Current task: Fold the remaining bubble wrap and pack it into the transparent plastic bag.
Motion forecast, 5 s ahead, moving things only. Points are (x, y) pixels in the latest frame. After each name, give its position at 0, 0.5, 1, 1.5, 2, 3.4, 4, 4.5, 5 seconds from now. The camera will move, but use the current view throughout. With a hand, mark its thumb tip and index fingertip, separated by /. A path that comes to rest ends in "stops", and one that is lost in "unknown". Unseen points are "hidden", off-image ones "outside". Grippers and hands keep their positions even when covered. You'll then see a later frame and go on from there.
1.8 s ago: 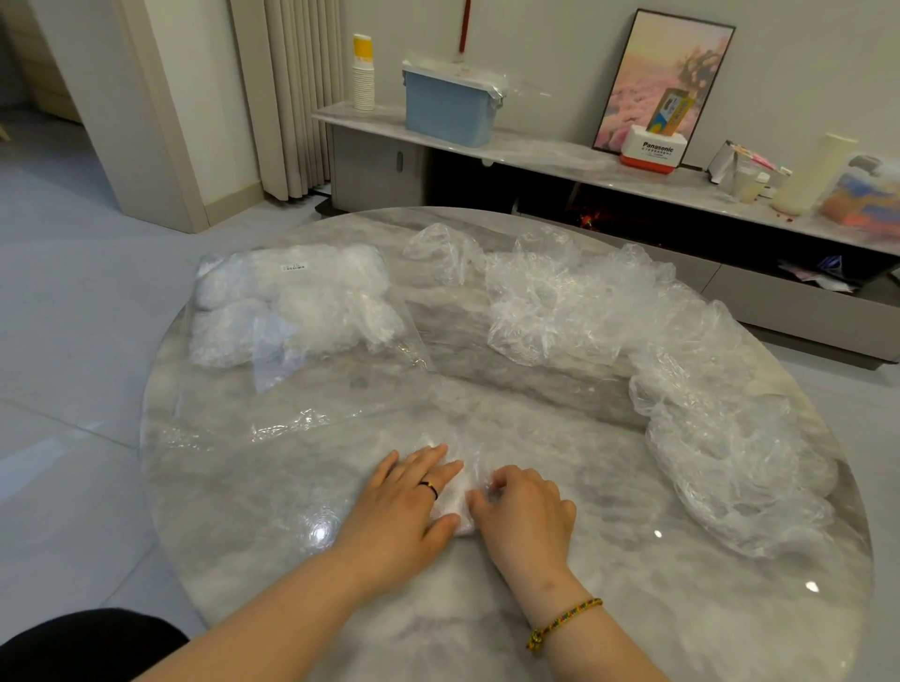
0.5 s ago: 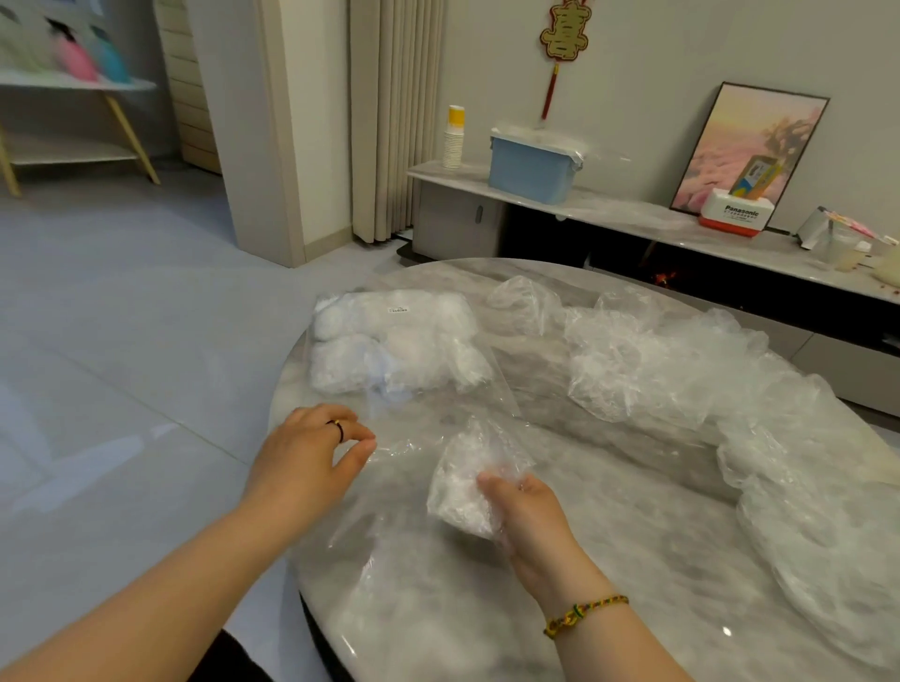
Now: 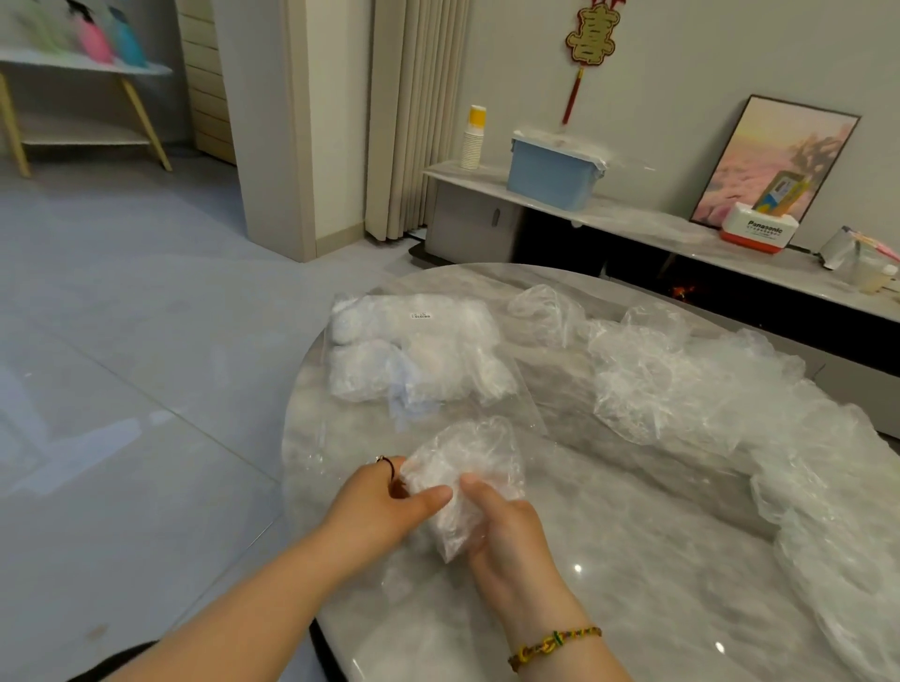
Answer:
transparent plastic bag with label: (418, 374) (418, 374) (414, 369) (411, 362) (421, 361) (419, 359) (419, 361) (411, 358) (411, 353)
clear plastic wrap cover: (464, 478) (417, 518) (463, 435) (416, 439) (414, 380) (381, 359) hidden hidden hidden
left hand: (450, 484)/(445, 483) (415, 497)/(409, 466) (383, 441)/(378, 416) (356, 430)/(351, 345) (365, 440)/(391, 352) (350, 438)/(374, 344) (359, 424)/(363, 347) (329, 428)/(340, 351) (335, 432)/(355, 356)
right hand: (449, 478)/(438, 461) (401, 496)/(403, 472) (461, 420)/(442, 414) (437, 423)/(444, 429) (413, 377)/(414, 360) (372, 402)/(354, 366) (423, 427)/(403, 383) (419, 437)/(402, 415) (412, 400)/(410, 358)

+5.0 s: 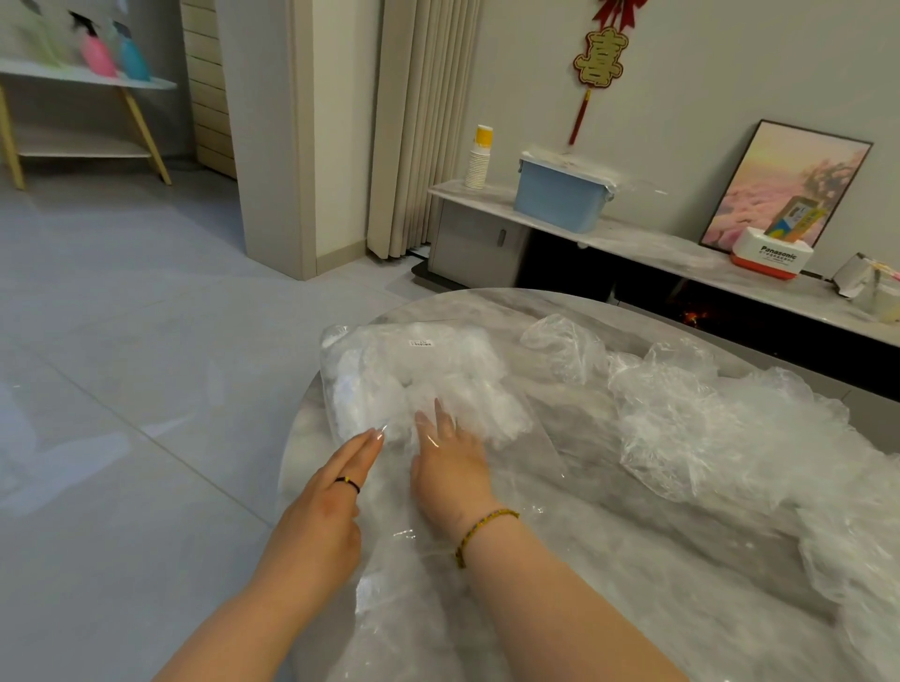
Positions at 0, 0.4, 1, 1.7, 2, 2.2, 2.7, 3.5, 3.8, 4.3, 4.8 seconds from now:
clear plastic wrap cover: hidden hidden hidden hidden hidden hidden (738, 622) (614, 654) (619, 659) (603, 651) (599, 667)
clear plastic wrap cover: hidden hidden hidden hidden hidden hidden (794, 647) (749, 638) (816, 667) outside outside
left hand: (337, 499)/(363, 416) (342, 498)/(371, 418) (370, 481)/(352, 400) (503, 581)/(509, 562) (555, 679)/(547, 654) (548, 661)/(537, 632) (611, 675)/(587, 594) outside outside outside (541, 636)/(536, 668)
right hand: (423, 452)/(420, 402) (432, 428)/(425, 438) (416, 425)/(417, 383) outside/(693, 626) (851, 663)/(872, 609) outside/(880, 670) outside (693, 647)/(697, 578) (810, 655)/(821, 615) outside outside

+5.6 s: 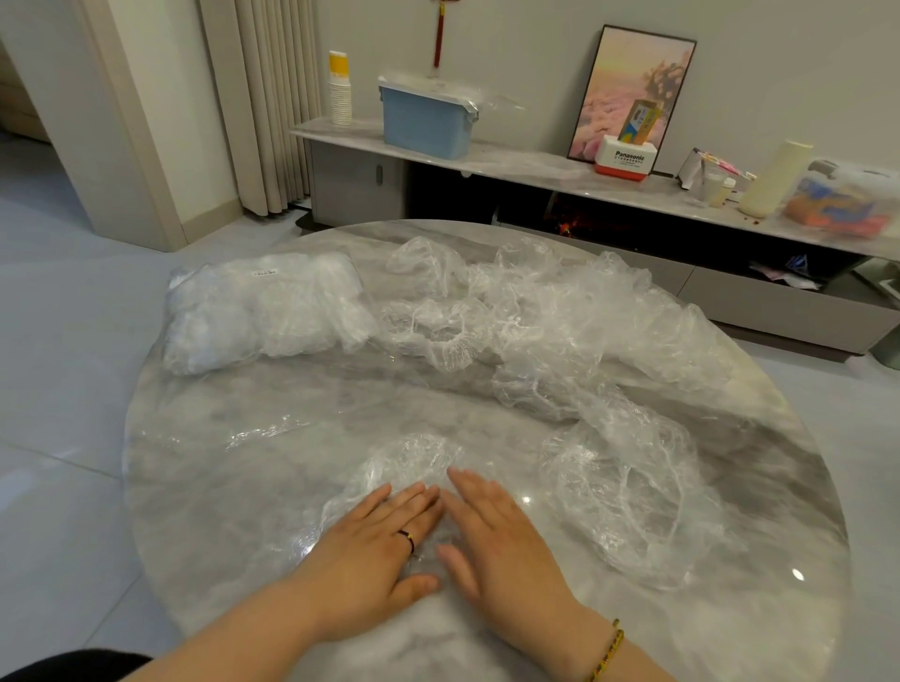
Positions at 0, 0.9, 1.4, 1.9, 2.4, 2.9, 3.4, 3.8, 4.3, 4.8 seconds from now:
clear plastic wrap cover: (415, 485) (420, 505) (432, 507) (435, 506) (442, 516) (449, 512) (423, 503) (428, 499) (458, 450) (437, 499)
left hand: (442, 541)/(419, 539) (361, 453)/(357, 424) (436, 518)/(417, 521) (455, 515)/(440, 442) (450, 510)/(425, 447) (432, 478)/(409, 445) (433, 489)/(404, 477) (435, 457)/(448, 463) (439, 489)/(437, 490) (435, 520)/(405, 511)
right hand: (445, 516)/(438, 494) (491, 488)/(497, 500) (465, 469)/(455, 491) (451, 491)/(444, 526) (489, 554)/(469, 453) (488, 495)/(503, 440) (489, 508)/(509, 534) (435, 481)/(434, 461) (444, 478)/(474, 441) (452, 491)/(460, 478)

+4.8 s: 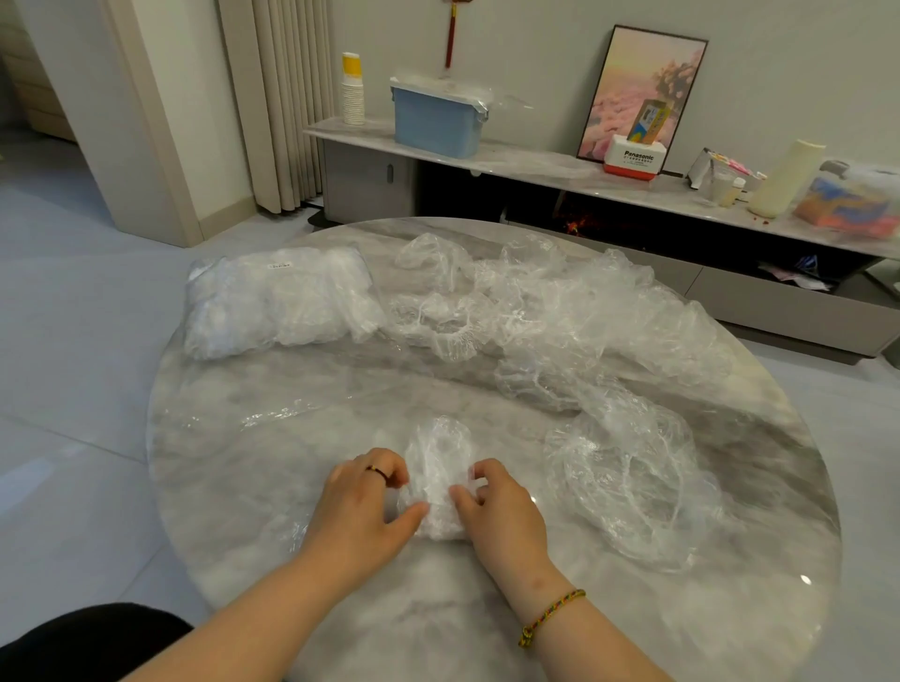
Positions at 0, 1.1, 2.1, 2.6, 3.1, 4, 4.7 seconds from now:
transparent plastic bag with label: (281, 321) (281, 321) (265, 312) (277, 309) (277, 312) (277, 314) (283, 302)
clear plastic wrap cover: (439, 478) (456, 451) (304, 374) (342, 318) (359, 299) (346, 300) hidden
left hand: (436, 496)/(408, 486) (393, 436)/(413, 450) (233, 374)/(243, 304) (207, 381)/(247, 298) (230, 412)/(273, 317) (209, 395)/(265, 329) (270, 370)/(276, 364)
right hand: (453, 472)/(461, 461) (465, 451)/(472, 472) (301, 354)/(287, 334) (366, 300)/(371, 285) (345, 294)/(367, 303) (343, 310)/(344, 286) (320, 355)/(312, 345)

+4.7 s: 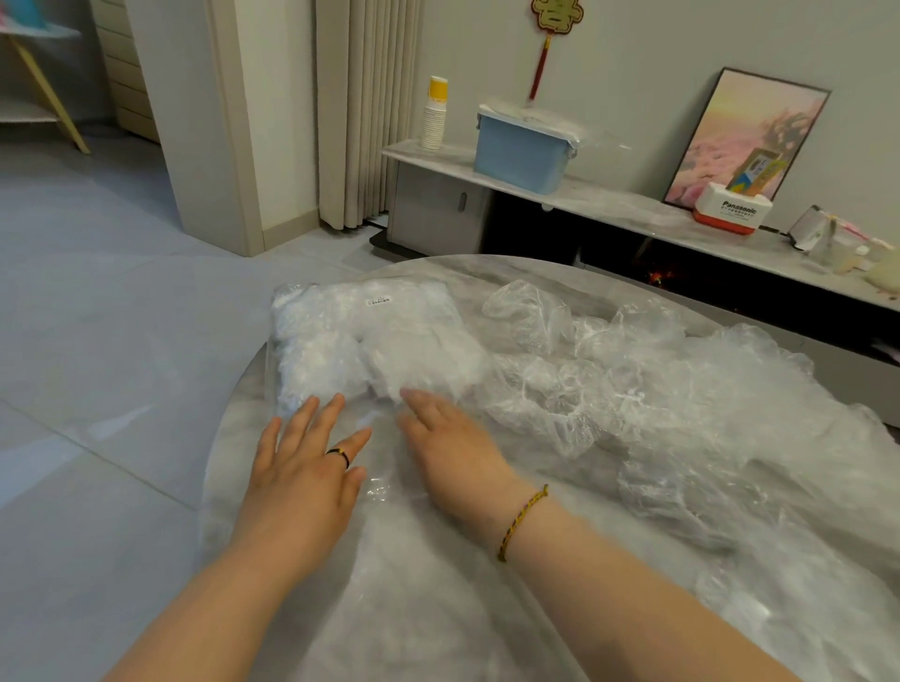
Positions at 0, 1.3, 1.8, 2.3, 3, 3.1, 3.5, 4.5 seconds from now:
clear plastic wrap cover: (795, 619) (501, 624) (513, 603) (513, 576) (588, 636) (581, 605) (519, 539) (516, 552)
left hand: (358, 456)/(360, 441) outside (475, 666)/outside outside/(530, 616) (567, 650)/(619, 676) (603, 587)/(618, 577) (491, 565)/(496, 566) outside
right hand: (417, 438)/(402, 417) outside outside outside outside outside outside outside

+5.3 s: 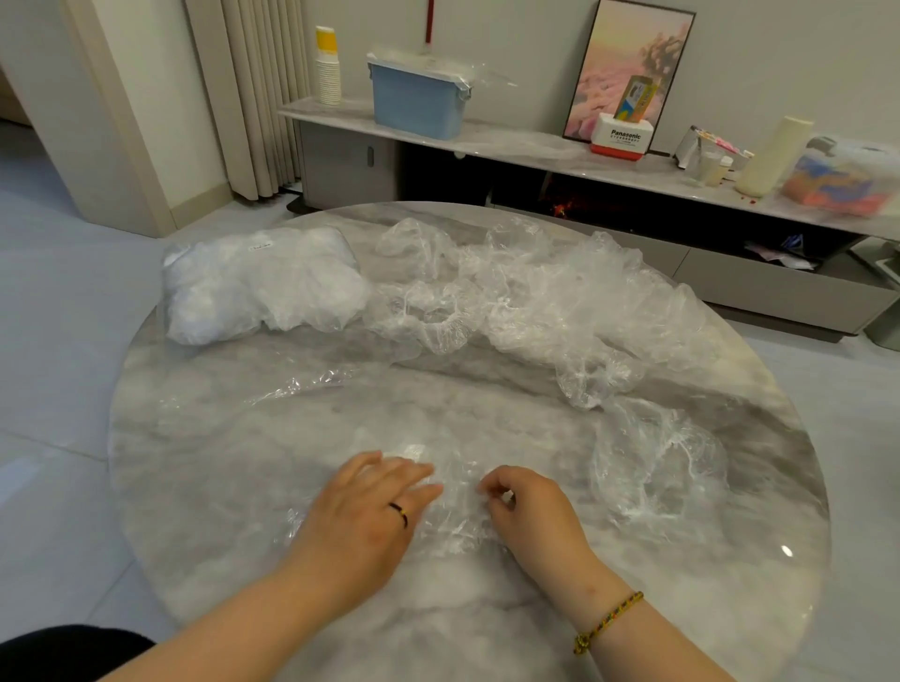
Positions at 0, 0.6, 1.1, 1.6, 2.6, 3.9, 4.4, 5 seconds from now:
clear plastic wrap cover: (429, 499) (427, 493) (441, 483) (437, 489) (471, 486) (489, 487) (467, 459) (480, 300)
left hand: (419, 480)/(429, 489) (430, 523)/(406, 521) (375, 531)/(400, 533) (412, 511)/(397, 476) unknown
right hand: (493, 486)/(472, 475) (440, 522)/(439, 513) (500, 489)/(507, 514) (496, 457)/(516, 506) (526, 492)/(538, 443) (547, 459)/(529, 439) (557, 393)/(589, 374) (502, 362)/(500, 370)

